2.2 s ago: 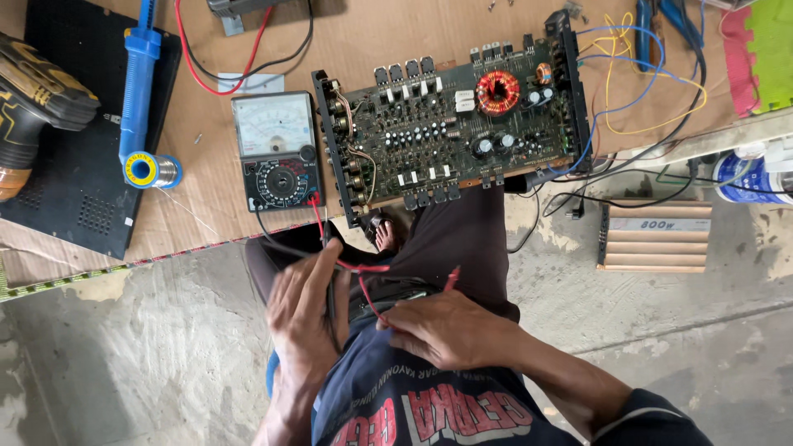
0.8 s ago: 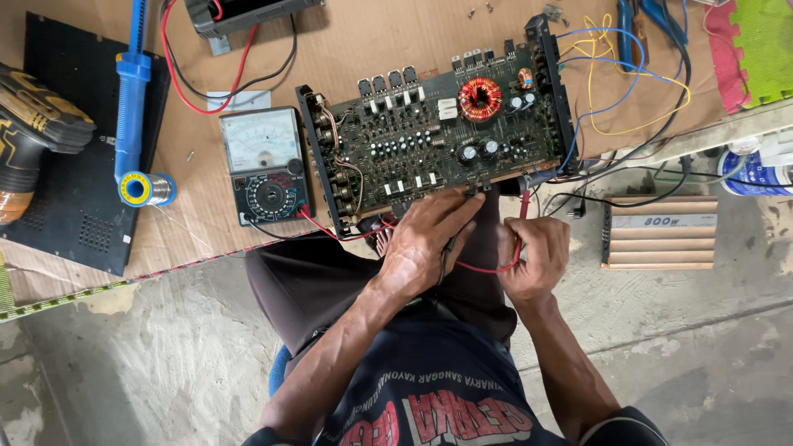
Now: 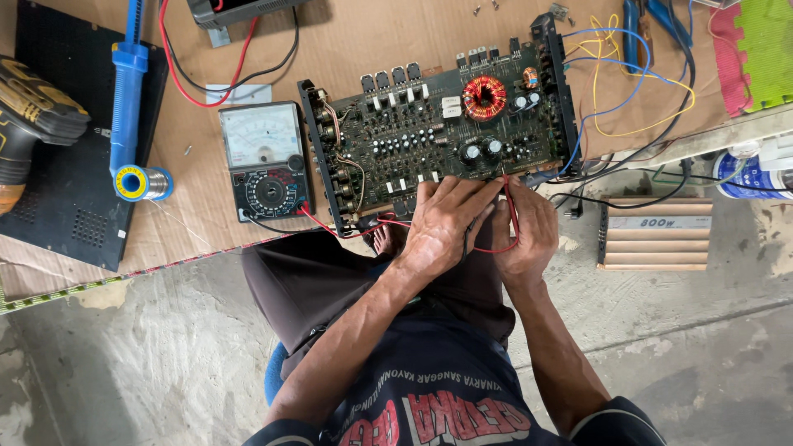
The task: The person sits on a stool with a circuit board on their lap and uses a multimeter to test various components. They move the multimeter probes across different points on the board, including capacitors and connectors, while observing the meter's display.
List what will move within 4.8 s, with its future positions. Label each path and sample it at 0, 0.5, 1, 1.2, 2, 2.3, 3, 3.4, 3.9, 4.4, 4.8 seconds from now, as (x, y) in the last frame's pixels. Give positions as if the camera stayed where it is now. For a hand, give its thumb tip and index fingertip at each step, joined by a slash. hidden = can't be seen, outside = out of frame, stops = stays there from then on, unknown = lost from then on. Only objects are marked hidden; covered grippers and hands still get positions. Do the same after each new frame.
red multimeter probe: (511, 203) (510, 206) (509, 208) (513, 203) (550, 194) (547, 197) (546, 196) (545, 198) (545, 199) (510, 197) (454, 224)
black multimeter probe: (476, 221) (475, 220) (474, 219) (476, 220) hidden hidden hidden hidden hidden (463, 247) (396, 252)
left hand: (494, 207)/(503, 184) (494, 206)/(504, 183) (492, 207)/(503, 184) (495, 208)/(505, 185) (521, 200)/(547, 175) (523, 200)/(546, 174) (527, 201)/(547, 173) (526, 199)/(549, 170) (525, 198)/(546, 174) (487, 239)/(494, 212) (420, 245)/(426, 214)
right hand: (503, 199)/(509, 181) (501, 198)/(505, 180) (499, 200)/(504, 182) (506, 200)/(511, 182) (544, 185)/(551, 173) (542, 182)/(549, 171) (539, 183)/(546, 171) (537, 184)/(543, 171) (537, 184)/(544, 171) (489, 220)/(503, 192) (441, 232)/(439, 223)

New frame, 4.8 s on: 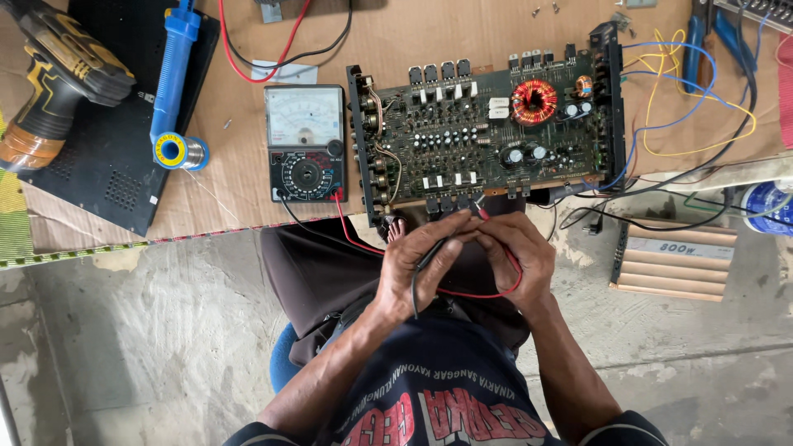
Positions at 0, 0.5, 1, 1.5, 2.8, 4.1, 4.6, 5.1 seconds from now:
red multimeter probe: (492, 227) (503, 154) (493, 150) (492, 143) stops
black multimeter probe: (435, 249) (419, 183) (413, 168) (413, 168) (413, 166) (411, 155) stops
left hand: (460, 245)/(470, 214) (437, 173)/(442, 147) (432, 159)/(436, 146) stops
right hand: (478, 234)/(476, 224) (487, 150)/(491, 146) (476, 149)/(475, 143) (476, 145)/(474, 141) stops

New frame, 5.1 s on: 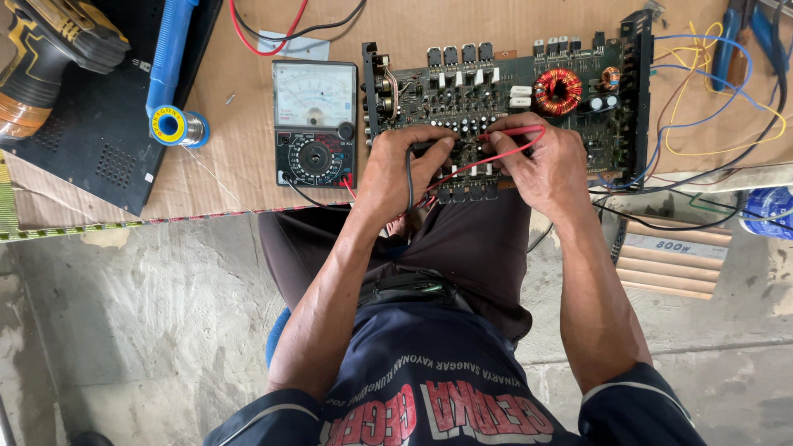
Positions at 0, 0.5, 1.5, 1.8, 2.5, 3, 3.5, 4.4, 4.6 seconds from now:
red multimeter probe: (511, 131) (511, 131) (509, 131) (527, 156) (500, 175) (475, 154) (474, 151) (476, 147) (478, 144)
black multimeter probe: (426, 144) (426, 135) (427, 136) (398, 154) (405, 184) (414, 170) (414, 166) (408, 160) (405, 162)
left hand: (450, 146)/(460, 135) (446, 138)/(455, 132) (445, 136)/(456, 130) (426, 150)/(433, 136) (422, 173)/(421, 157) (433, 166)/(430, 148) (430, 160)/(430, 143) stops
right hand: (499, 133)/(495, 129) (499, 133)/(495, 129) (498, 136)/(494, 131) (521, 154)/(520, 142) (487, 169)/(490, 159) (457, 150)/(461, 142) (456, 150)/(462, 141) stops

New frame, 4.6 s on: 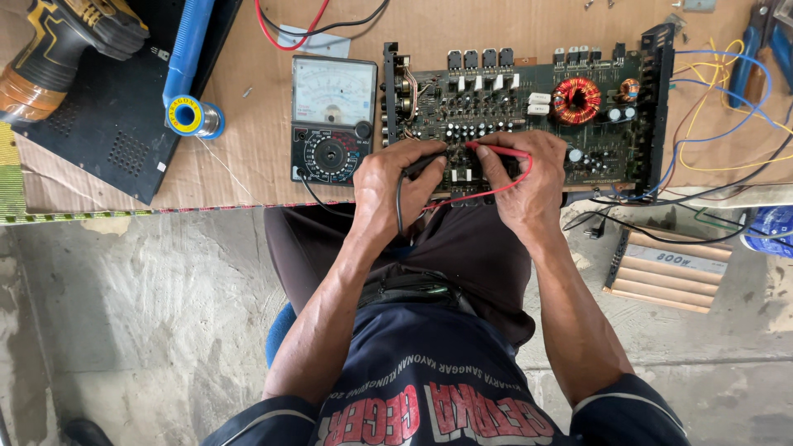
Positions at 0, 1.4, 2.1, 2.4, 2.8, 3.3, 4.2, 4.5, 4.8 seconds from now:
red multimeter probe: (496, 149) (495, 148) (494, 150) (494, 150) (495, 150) (481, 202) (536, 210) (537, 206) (502, 223)
black multimeter probe: (421, 164) (423, 163) (423, 163) (423, 163) (421, 165) (400, 217) (443, 233) (441, 207) (452, 212)
left hand: (444, 161)/(445, 145) (442, 159)/(445, 144) (443, 159)/(446, 144) (442, 159)/(445, 143) (441, 161)/(445, 147) (418, 207)/(417, 188) (464, 220)/(466, 199) (461, 197)/(461, 177) (470, 205)/(471, 188)
right hand: (475, 147)/(480, 138) (474, 144)/(479, 135) (473, 146)/(477, 137) (472, 146)/(477, 136) (473, 146)/(477, 137) (464, 198)/(471, 186) (528, 205)/(535, 196) (530, 201)/(535, 190) (488, 211)/(493, 206)

